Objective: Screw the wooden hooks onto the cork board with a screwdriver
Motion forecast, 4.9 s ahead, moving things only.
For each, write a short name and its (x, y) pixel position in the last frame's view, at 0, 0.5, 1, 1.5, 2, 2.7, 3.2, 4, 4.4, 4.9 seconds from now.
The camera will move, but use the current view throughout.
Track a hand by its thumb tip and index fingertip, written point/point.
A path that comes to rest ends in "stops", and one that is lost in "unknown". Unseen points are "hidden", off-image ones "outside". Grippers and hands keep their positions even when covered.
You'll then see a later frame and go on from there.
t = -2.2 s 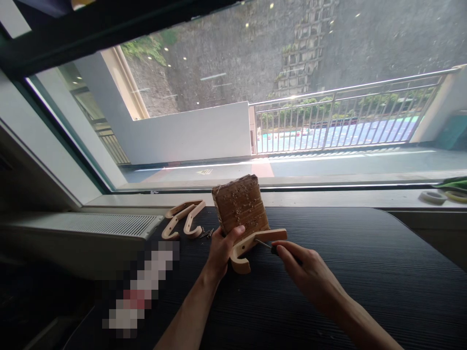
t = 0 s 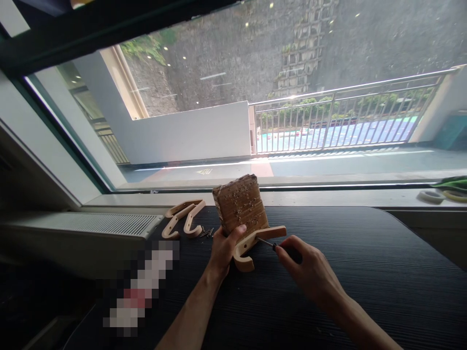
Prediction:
right hand: (279, 247)/(282, 253) (280, 250)/(279, 246) (279, 243)/(281, 254) (277, 251)/(274, 246) (277, 252)/(273, 246) (277, 254)/(272, 245) (278, 254)/(273, 246) (281, 251)/(276, 243) (281, 252)/(272, 244) (278, 255)/(270, 249)

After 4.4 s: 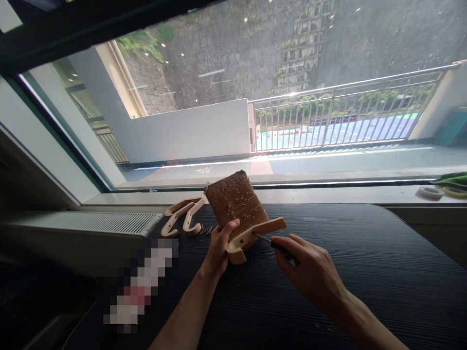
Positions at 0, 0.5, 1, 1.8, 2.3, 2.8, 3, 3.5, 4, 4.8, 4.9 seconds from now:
brown cork board block: (236, 207) (240, 208) (233, 208) (239, 207) (249, 220) (239, 225) (244, 229) stops
curved wooden hook: (250, 236) (249, 239) (246, 233) (252, 237) (251, 247) (243, 241) (246, 240) (246, 243) (247, 241) stops
black-handled screwdriver: (277, 247) (275, 249) (280, 242) (286, 247) (284, 243) (250, 219) (255, 215) (250, 214) (250, 215) (247, 215) (246, 216)
left hand: (238, 220)/(241, 218) (243, 223)/(242, 219) (232, 217)/(240, 216) (235, 220)/(245, 217) (246, 225)/(248, 223) (229, 213)/(228, 220) (249, 228)/(254, 232) (252, 230)/(250, 238) (252, 231)/(248, 239) (252, 227)/(251, 235) (252, 228)/(252, 235)
right hand: (280, 249)/(271, 241) (277, 252)/(269, 246) (282, 247)/(279, 241) (284, 250)/(287, 246) (276, 241)/(281, 245) (248, 218)/(251, 220) (250, 212)/(253, 211) (246, 214)/(247, 210) (244, 211)/(250, 214) (252, 209)/(258, 224) (253, 208)/(258, 223)

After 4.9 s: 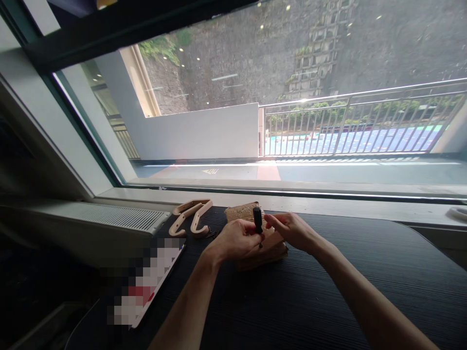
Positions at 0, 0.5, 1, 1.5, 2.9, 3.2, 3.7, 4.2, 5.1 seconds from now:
right hand: (266, 216)/(269, 232) (270, 208)/(271, 222) (268, 227)/(263, 227) (272, 222)/(269, 207) (263, 217)/(251, 206) (259, 215)/(256, 209) (261, 214)/(253, 206) (262, 217)/(250, 206) (263, 215)/(256, 206)

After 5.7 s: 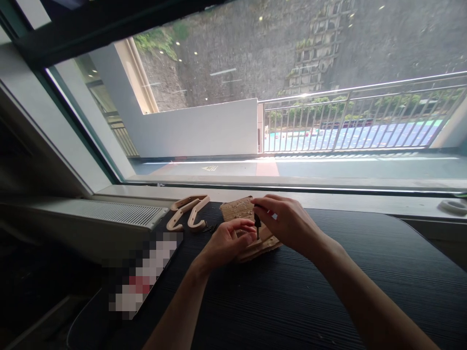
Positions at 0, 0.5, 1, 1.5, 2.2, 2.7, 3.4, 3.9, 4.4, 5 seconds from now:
black-handled screwdriver: (258, 222) (258, 222) (260, 221) (259, 221) (259, 222) (258, 222) (260, 221) (258, 223) (259, 223) (278, 204)
left hand: (256, 236)/(257, 226) (255, 227)/(256, 225) (254, 226)/(256, 227) (254, 227)/(256, 228) (254, 227)/(256, 228) (252, 235)/(250, 229) (250, 236)/(251, 234) (249, 236)/(250, 234) (249, 235)/(251, 233) (250, 242)/(248, 223)
right hand: (257, 209)/(248, 205) (257, 208)/(249, 202) (260, 207)/(255, 202) (257, 209)/(253, 204) (256, 211)/(256, 209) (254, 213)/(252, 212) (256, 210)/(255, 205) (256, 214)/(250, 210) (258, 214)/(251, 205) (277, 193)/(272, 187)

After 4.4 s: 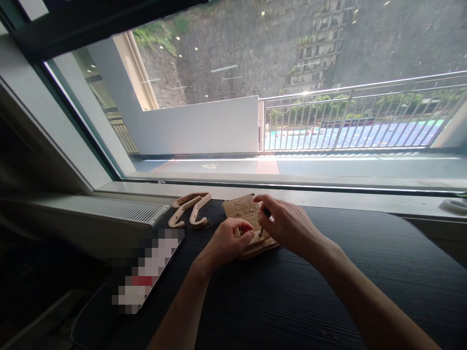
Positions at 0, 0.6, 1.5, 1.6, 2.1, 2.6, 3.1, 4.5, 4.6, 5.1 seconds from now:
brown cork board block: (250, 226) (253, 223) (251, 215) (252, 212) (263, 216) (263, 216) (262, 218) (253, 210) (252, 210) (243, 207)
curved wooden hook: (258, 238) (260, 234) (244, 219) (243, 211) (249, 217) (249, 217) (244, 227) (235, 227) (235, 227) (230, 229)
black-handled screwdriver: (263, 220) (283, 201) (280, 218) (282, 218) (286, 219) (287, 220) (292, 234) (245, 229) (245, 229) (247, 236)
left hand: (253, 232)/(254, 230) (254, 239)/(251, 220) (244, 218)/(235, 203) (240, 213)/(234, 204) (246, 221)/(246, 214) (246, 221)/(244, 213) (235, 215)/(236, 214) (225, 213)/(226, 214) (225, 213)/(225, 215) (219, 206)/(223, 208)
right hand: (262, 211)/(255, 202) (282, 190)/(277, 184) (267, 218)/(267, 215) (263, 217)/(261, 216) (267, 217)/(263, 219) (269, 222)/(265, 217) (287, 189)/(279, 193) (253, 235)/(244, 234) (255, 238)/(244, 238) (246, 236)/(239, 232)

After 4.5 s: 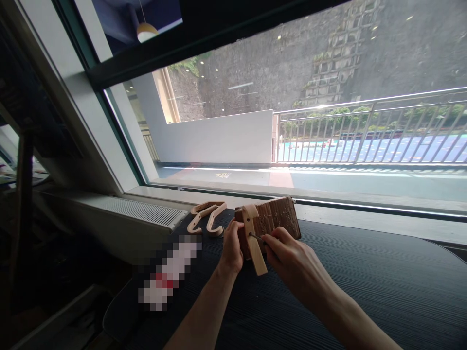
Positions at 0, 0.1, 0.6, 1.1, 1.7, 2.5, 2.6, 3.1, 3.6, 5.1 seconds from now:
brown cork board block: (270, 223) (269, 223) (261, 219) stops
black-handled screwdriver: (263, 241) (263, 241) (264, 248) (261, 252) (259, 250) (265, 250) (267, 250) (264, 253) (257, 247) (271, 247)
left hand: (242, 223)/(243, 225) (243, 223)/(243, 226) (238, 216)/(241, 218) (235, 215)/(243, 218) (236, 216)/(244, 220) (238, 217)/(245, 223) (238, 217)/(245, 223) (238, 216)/(244, 222) (240, 218)/(246, 224) (232, 216)/(243, 215)
right hand: (271, 247)/(262, 246) (273, 251)/(262, 250) (264, 249)/(257, 243) (263, 255)/(253, 249) (263, 254)/(254, 249) (262, 250)/(255, 248) (263, 252)/(256, 246) (264, 255)/(256, 251) (269, 262)/(254, 247) (275, 253)/(266, 239)

